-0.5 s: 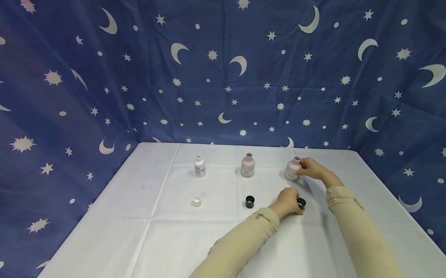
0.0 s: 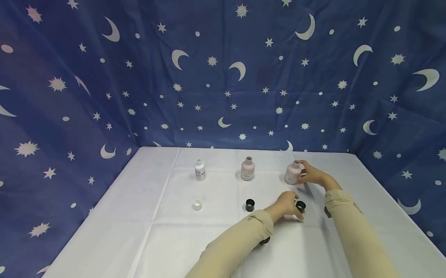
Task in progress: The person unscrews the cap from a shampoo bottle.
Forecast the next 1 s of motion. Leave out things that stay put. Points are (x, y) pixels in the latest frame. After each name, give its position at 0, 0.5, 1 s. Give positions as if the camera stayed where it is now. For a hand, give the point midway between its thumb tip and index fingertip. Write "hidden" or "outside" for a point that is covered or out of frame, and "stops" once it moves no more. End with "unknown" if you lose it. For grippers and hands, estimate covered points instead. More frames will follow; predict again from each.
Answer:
left hand: (299, 207) (288, 204) unknown

